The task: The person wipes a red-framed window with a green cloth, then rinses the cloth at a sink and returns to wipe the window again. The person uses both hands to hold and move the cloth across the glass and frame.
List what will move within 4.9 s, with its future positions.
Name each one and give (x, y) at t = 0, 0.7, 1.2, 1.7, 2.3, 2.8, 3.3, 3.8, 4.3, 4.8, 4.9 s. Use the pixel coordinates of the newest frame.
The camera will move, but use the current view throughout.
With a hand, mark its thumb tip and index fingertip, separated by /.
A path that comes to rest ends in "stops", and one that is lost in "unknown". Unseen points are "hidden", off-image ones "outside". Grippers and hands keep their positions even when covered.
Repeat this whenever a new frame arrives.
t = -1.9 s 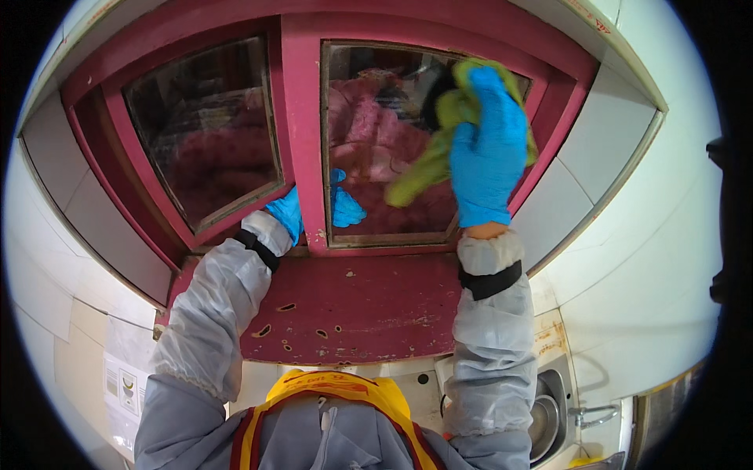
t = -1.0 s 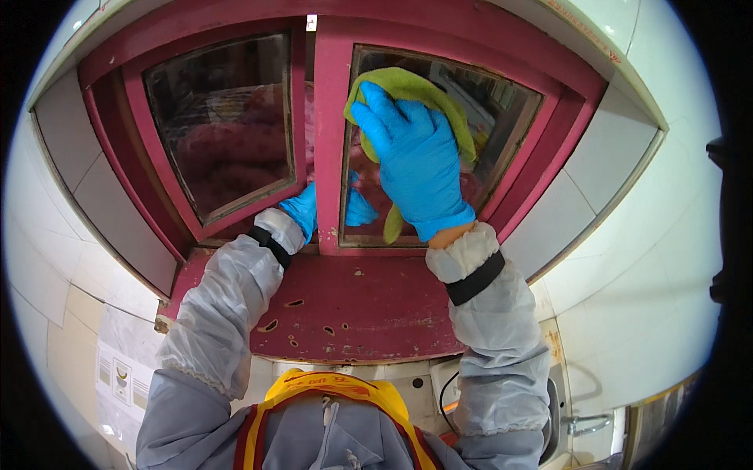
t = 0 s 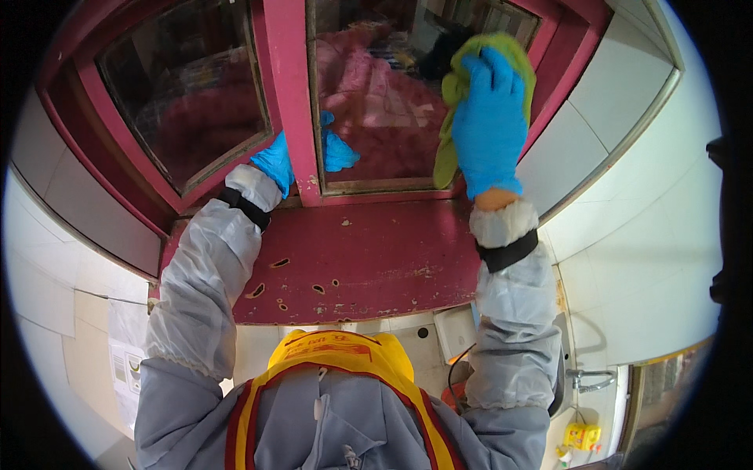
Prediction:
green cloth: (476, 82) (399, 196) (260, 173) (243, 160) (359, 40) (358, 79) (364, 62) (358, 126) (346, 65) (367, 53) (390, 50)
left hand: (322, 120)/(336, 122) (328, 117)/(347, 126) (234, 180)/(255, 144) (220, 147)/(237, 137) (293, 62)/(296, 46) (291, 81)/(293, 61) (301, 79)/(304, 59) (310, 74)/(313, 54) (309, 65)/(312, 44) (315, 56)/(321, 36) (352, 46)/(362, 27)
right hand: (476, 98)/(470, 63) (388, 205)/(383, 193) (256, 176)/(272, 127) (295, 126)/(301, 121) (279, 175)/(272, 161) (290, 176)/(279, 163) (284, 186)/(271, 166) (286, 183)/(273, 166) (286, 182)/(273, 165) (279, 184)/(271, 165) (283, 200)/(274, 181)

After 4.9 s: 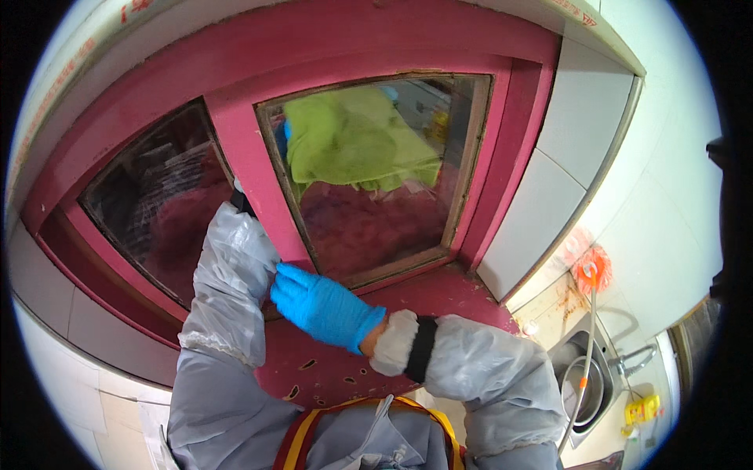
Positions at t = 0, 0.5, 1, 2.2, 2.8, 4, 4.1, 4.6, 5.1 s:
green cloth: (355, 139) (376, 209) (432, 160) (358, 264) (347, 260) (417, 246) (418, 240) (368, 136) (355, 242)
left hand: (318, 145)/(323, 121) (356, 173)/(372, 157) (375, 176)/(389, 158) (354, 252)/(372, 242) (314, 235)/(320, 219) (412, 203)/(423, 188) (402, 211)/(415, 200) (303, 146)/(314, 137) (313, 204)/(331, 201)
right hand: (294, 311)/(280, 295) (336, 342)/(318, 327) (360, 348)/(341, 329) (387, 358)/(375, 347) (400, 353)/(392, 340) (428, 356)/(427, 345) (429, 358)/(428, 346) (426, 361)/(426, 351) (412, 349)/(412, 341)

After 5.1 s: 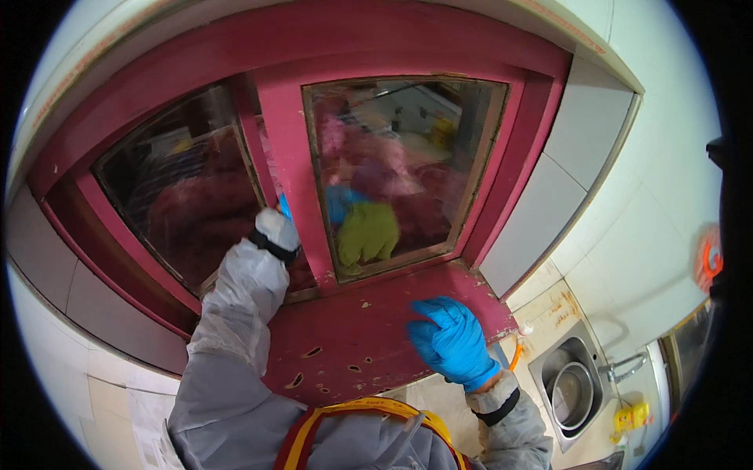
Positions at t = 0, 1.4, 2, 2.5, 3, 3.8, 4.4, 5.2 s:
green cloth: (367, 233) (365, 141) (362, 145) (362, 201) (355, 255) (450, 209) (336, 114) (355, 165)
left hand: (330, 193)/(346, 192) (287, 162)/(308, 156) (286, 160)/(308, 151) (285, 185)/(309, 176) (318, 232)/(326, 237) (279, 178)/(268, 155) (293, 201)/(296, 179) (293, 197)/(296, 179)
right hand: (419, 337)/(419, 329) (423, 330)/(423, 322) (429, 330)/(430, 321) (434, 331)/(435, 324) (430, 326)/(429, 316) (448, 220)/(473, 178) (351, 126)/(369, 87) (381, 181)/(370, 126)

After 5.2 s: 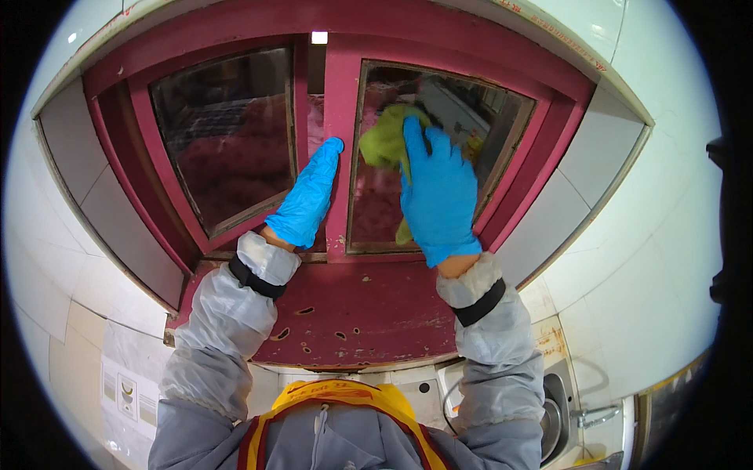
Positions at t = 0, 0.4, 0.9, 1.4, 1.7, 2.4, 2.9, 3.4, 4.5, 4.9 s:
green cloth: (391, 141) (388, 147) (389, 104) (386, 142) (398, 184) (435, 306) (431, 306) (473, 204) (382, 111) (473, 115)
left hand: (329, 159)/(333, 146) (332, 158)/(335, 144) (331, 161)/(333, 148) (328, 157)/(332, 145) (318, 125)/(345, 133) (370, 92)/(392, 90) (364, 95)/(387, 95) (319, 117)/(358, 124) (317, 123)/(341, 116) (323, 123)/(354, 127)
right hand: (410, 161)/(411, 110) (410, 159)/(414, 106) (413, 149)/(419, 96) (409, 154)/(414, 104) (416, 193)/(420, 158) (443, 312)/(447, 285) (440, 308)/(442, 290) (536, 180)/(509, 163) (383, 153)/(381, 125) (456, 135)/(476, 124)

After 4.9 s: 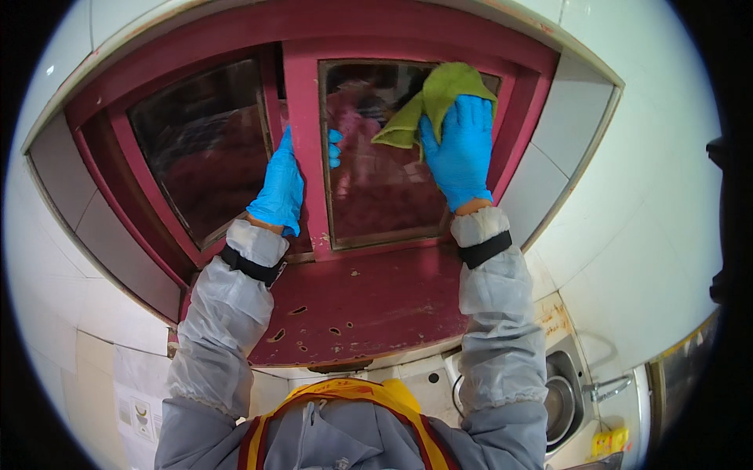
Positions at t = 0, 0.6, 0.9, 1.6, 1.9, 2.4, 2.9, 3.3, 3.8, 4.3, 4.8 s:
green cloth: (438, 100) (453, 113) (438, 142) (415, 138) (462, 110) (358, 199) (358, 161) (389, 226) (227, 250) (265, 143) (370, 175)
left hand: (293, 126)/(324, 126) (292, 126)/(324, 125) (291, 127)/(322, 127) (291, 127)/(323, 128) (292, 127)/(326, 127) (296, 124)/(327, 123) (298, 129)/(320, 123) (278, 159)/(295, 152) (203, 215)/(220, 203) (244, 115)/(266, 107) (278, 129)/(297, 120)
right hand: (424, 121)/(442, 108) (451, 106)/(479, 101) (430, 149)/(450, 126) (425, 160)/(425, 134) (453, 126)/(466, 100) (367, 215)/(349, 201) (375, 184)/(362, 163) (382, 218)/(382, 191) (285, 166)/(299, 166) (298, 184)/(306, 185) (298, 179)/(293, 168)

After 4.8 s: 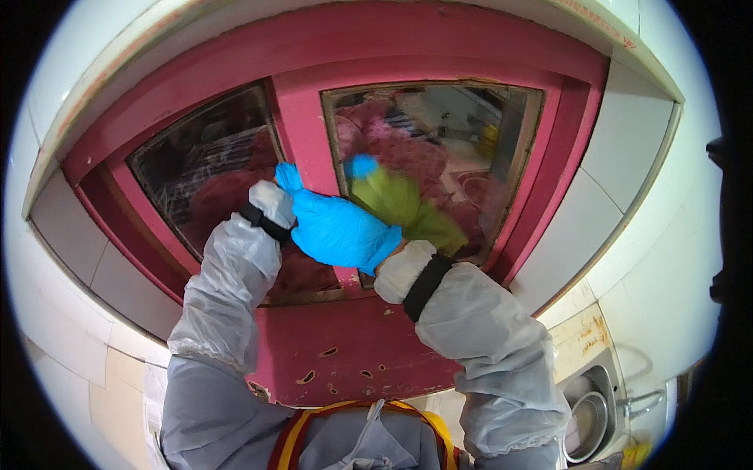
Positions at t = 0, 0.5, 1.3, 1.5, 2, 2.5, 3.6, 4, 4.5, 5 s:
green cloth: (400, 206) (421, 173) (252, 309) (311, 374) (446, 468) (565, 454) (562, 415) (567, 417) (575, 419) (563, 400)
left hand: (295, 161)/(315, 148) (375, 158)/(398, 151) (297, 249)/(298, 227) (250, 330)/(250, 304) (451, 449)/(456, 450) (573, 449)/(572, 443) (545, 420)/(555, 415) (566, 422)/(566, 423) (584, 408)/(576, 411) (566, 384)/(562, 386)
right hand: (320, 218)/(313, 205) (307, 233)/(310, 230) (237, 279)/(235, 257) (270, 405)/(278, 383) outside/(474, 442) (556, 466)/(551, 462) (575, 436)/(570, 435) (583, 419)/(569, 420) (582, 428)/(577, 426) (569, 447)/(567, 449)

